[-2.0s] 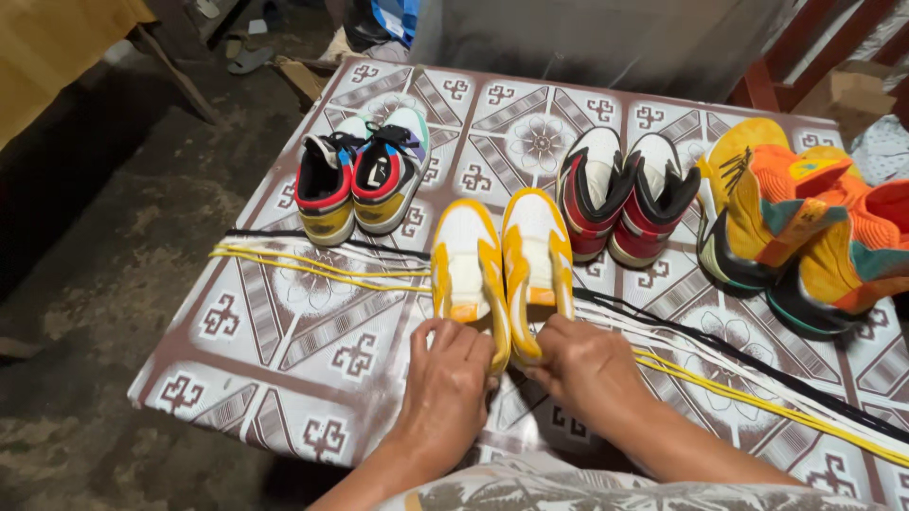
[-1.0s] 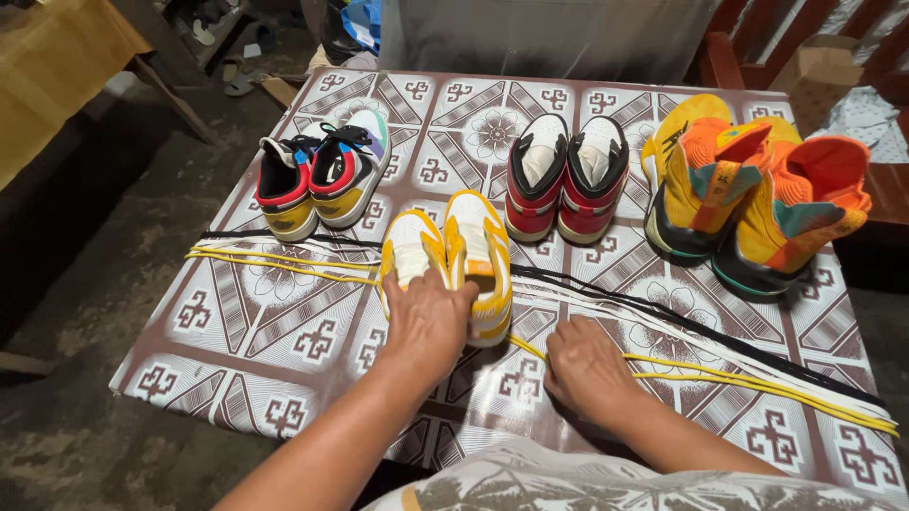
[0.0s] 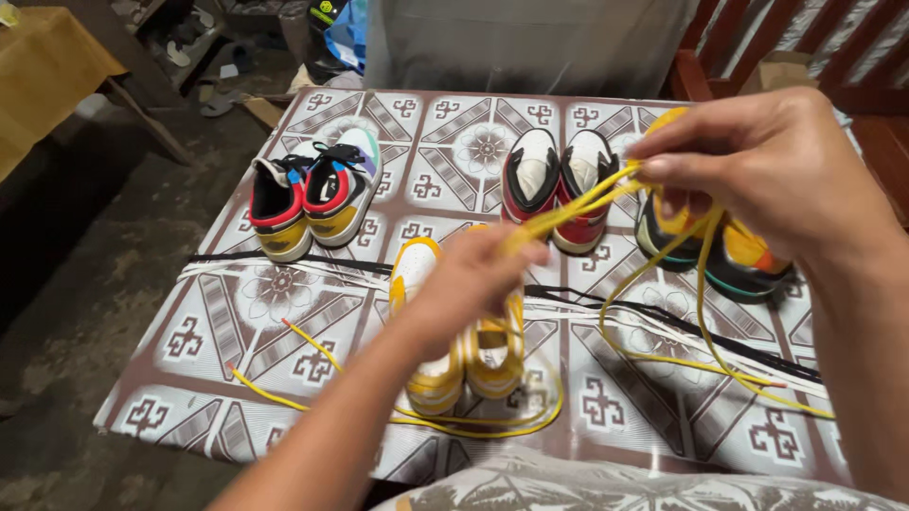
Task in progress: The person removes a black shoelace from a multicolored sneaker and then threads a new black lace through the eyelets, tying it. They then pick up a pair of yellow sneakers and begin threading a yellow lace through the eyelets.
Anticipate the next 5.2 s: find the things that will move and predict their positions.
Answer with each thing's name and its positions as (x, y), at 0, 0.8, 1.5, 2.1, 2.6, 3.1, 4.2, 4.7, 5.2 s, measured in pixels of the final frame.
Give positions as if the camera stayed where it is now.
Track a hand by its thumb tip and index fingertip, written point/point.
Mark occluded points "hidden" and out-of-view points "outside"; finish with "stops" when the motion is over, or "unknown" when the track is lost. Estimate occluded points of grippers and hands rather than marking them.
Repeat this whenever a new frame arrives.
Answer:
yellow and white sneaker: (426, 329) (426, 329) (423, 317) (387, 308) (419, 316) (418, 333) stops
yellow and white sneaker: (494, 324) (494, 324) (494, 324) (494, 324) (481, 302) (483, 332) stops
yellow shoelace: (575, 209) (409, 138) (408, 349) (404, 323) (426, 327) (432, 331) (540, 224) (555, 145) (539, 200)
yellow shoelace: (668, 248) (621, 305) stops
left hand: (544, 254)/(552, 262) (260, 136)/(275, 149) (427, 289)/(392, 256) (355, 289)/(351, 283) (389, 305)/(382, 290) (385, 308)/(385, 302) (396, 233)/(392, 252) (339, 200)/(339, 223) (383, 175)/(391, 192)
right hand: (655, 169)/(643, 153) (719, 272)/(718, 265) (546, 303)/(540, 281) (522, 295)/(523, 285) (489, 282)/(523, 265) (508, 331)/(514, 316) (645, 201)/(632, 215) unknown

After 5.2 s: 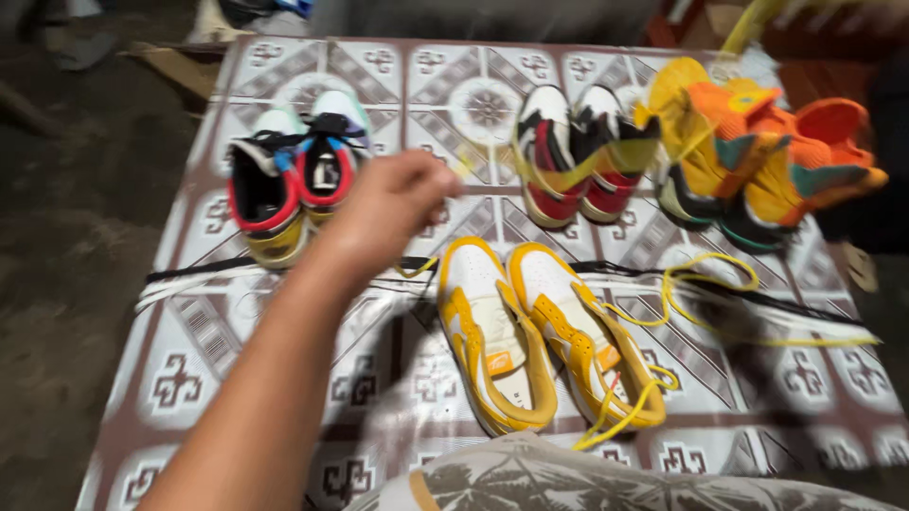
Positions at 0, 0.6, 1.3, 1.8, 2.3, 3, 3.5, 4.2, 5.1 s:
yellow shoelace: (554, 177) (502, 228) (512, 235) (567, 207) (584, 193) (620, 203) (524, 262) (595, 239) (542, 268)
left hand: (449, 175)/(455, 194) (493, 220)/(493, 240) (545, 279)/(549, 272) (490, 277)/(492, 290) (441, 268)/(446, 279) (442, 255)/(445, 264) (514, 264)/(522, 277) (492, 257)/(497, 272) (514, 264)/(523, 275)
right hand: (812, 149)/(813, 142) (505, 242)/(502, 242) (500, 215)/(499, 201) (636, 107)/(598, 71) (656, 133)/(661, 68) (731, 159)/(751, 93) (530, 287)/(532, 266) (730, 200)/(738, 196) (562, 274)/(561, 232)

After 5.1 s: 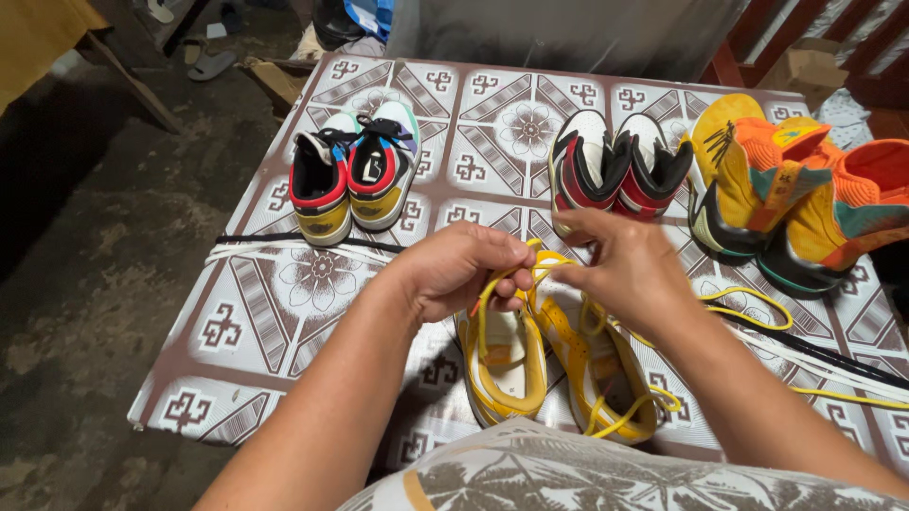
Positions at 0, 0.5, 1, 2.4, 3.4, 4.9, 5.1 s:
yellow shoelace: (547, 261) (554, 256) (551, 258) (425, 248) (498, 275) (498, 231) (500, 229)
left hand: (519, 253)/(527, 264) (514, 251)/(525, 264) (521, 256)/(532, 268) (150, 241)/(155, 238) (291, 230)/(295, 226) (466, 273)/(457, 260) (519, 293)/(490, 293)
right hand: (566, 270)/(570, 231) (597, 246)/(589, 229) (591, 238)/(584, 220) (680, 275)/(671, 269) (687, 244)/(701, 231) (530, 256)/(529, 263) (536, 260)/(534, 268)

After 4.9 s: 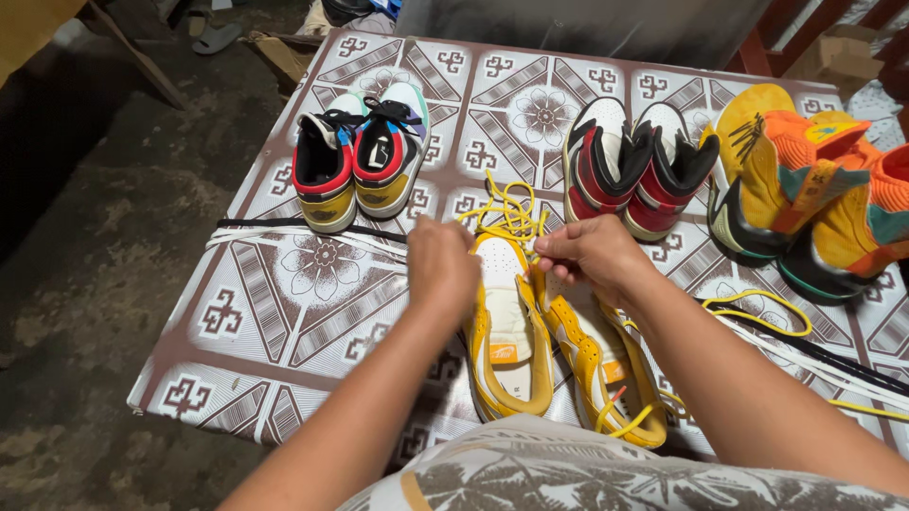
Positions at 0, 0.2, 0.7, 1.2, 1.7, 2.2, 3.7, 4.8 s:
left hand: (474, 260)/(465, 246) (527, 283)/(497, 281) (528, 295)/(502, 286) (529, 294)/(511, 289) (529, 296)/(514, 292) (513, 286)/(496, 282) (524, 287)/(515, 284) (523, 294)/(500, 269)
right hand: (540, 245)/(539, 252) (546, 250)/(543, 257) (547, 254)/(545, 262) (542, 269)/(548, 280) (538, 283)/(542, 281) (537, 286)/(540, 278) (539, 281)/(549, 278) (524, 298)/(554, 293)

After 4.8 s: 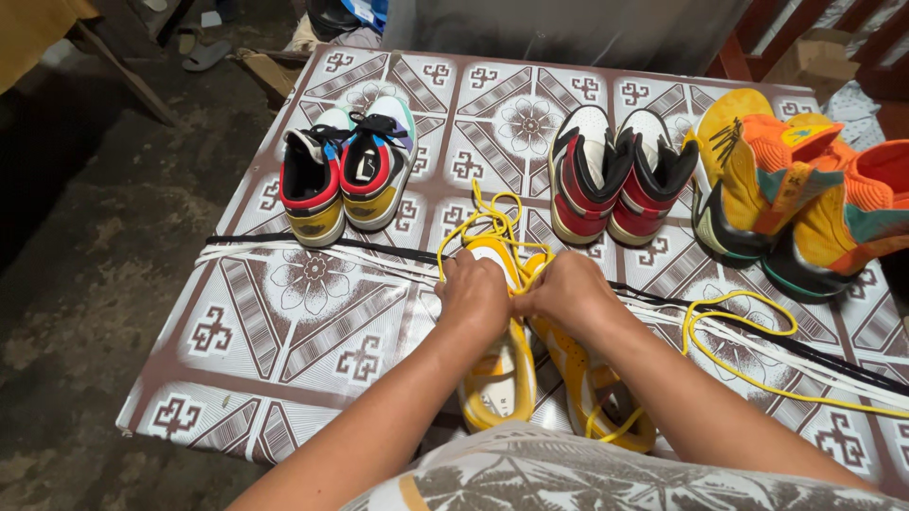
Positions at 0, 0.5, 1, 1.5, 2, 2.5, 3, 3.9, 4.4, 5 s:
yellow shoelace: (497, 230) (497, 234) (458, 302) (488, 244) (502, 235) (499, 248) (514, 299) (520, 265) (521, 266) (524, 291)
left hand: (512, 305)/(489, 281) (484, 297)/(475, 277) (210, 373)/(203, 363) (478, 306)/(483, 291) (483, 307)/(481, 298) (500, 365)/(504, 362) (491, 472)/(476, 459) (521, 320)/(501, 301) (498, 300)/(494, 300) (507, 374)/(508, 363)
right hand: (513, 309)/(542, 302) (512, 306)/(537, 303) (520, 311)/(543, 308) (525, 281)/(535, 277) (556, 229)/(546, 221) (525, 265)/(510, 256) (519, 277)/(505, 273) (538, 251)/(525, 222) (569, 253)/(547, 225) (544, 291)/(519, 266)

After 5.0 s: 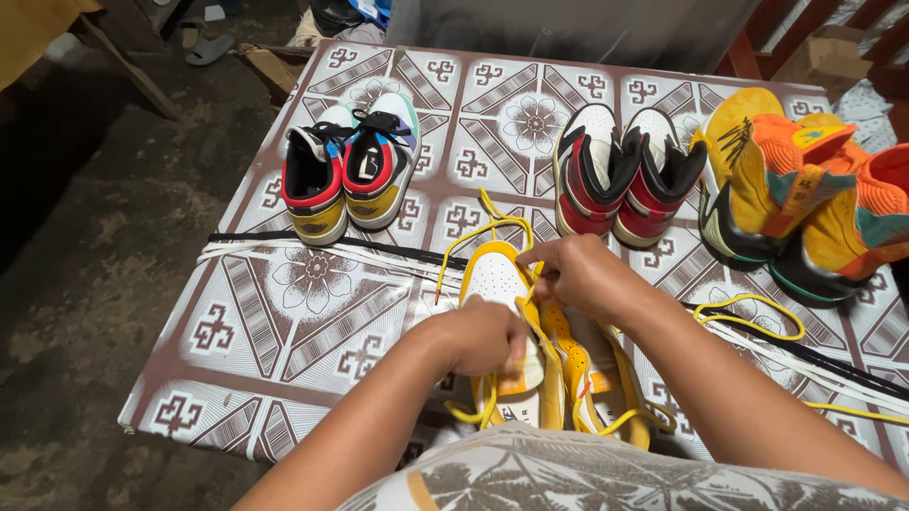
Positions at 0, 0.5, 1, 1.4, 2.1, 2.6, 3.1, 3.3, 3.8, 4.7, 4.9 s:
yellow and white sneaker: (513, 338) (512, 343) (517, 345) (512, 340) (514, 343) (513, 343) (510, 337) (508, 339) (510, 341) (502, 342) (500, 351)
yellow shoelace: (525, 291) (523, 302) (524, 298) (526, 297) (517, 289) (518, 286) (506, 280) (495, 291) (485, 286) (422, 291) (453, 243)
left hand: (507, 374)/(509, 363) (523, 325)/(510, 326) (525, 288)/(506, 285) (530, 294)/(498, 301) (517, 297)/(508, 301) (521, 302)/(513, 313) (546, 355)/(532, 369) (542, 351)/(525, 366) (489, 298)/(482, 286) (367, 254)/(353, 255) (448, 241)/(432, 236)
right hand: (546, 291)/(522, 265) (521, 296)/(515, 275) (519, 287)/(516, 266) (525, 281)/(522, 262) (521, 285)/(515, 262) (521, 285)/(516, 259) (508, 278)/(502, 254) (498, 294)/(488, 271) (496, 294)/(486, 260) (488, 282)/(486, 242) (453, 269)/(468, 234)

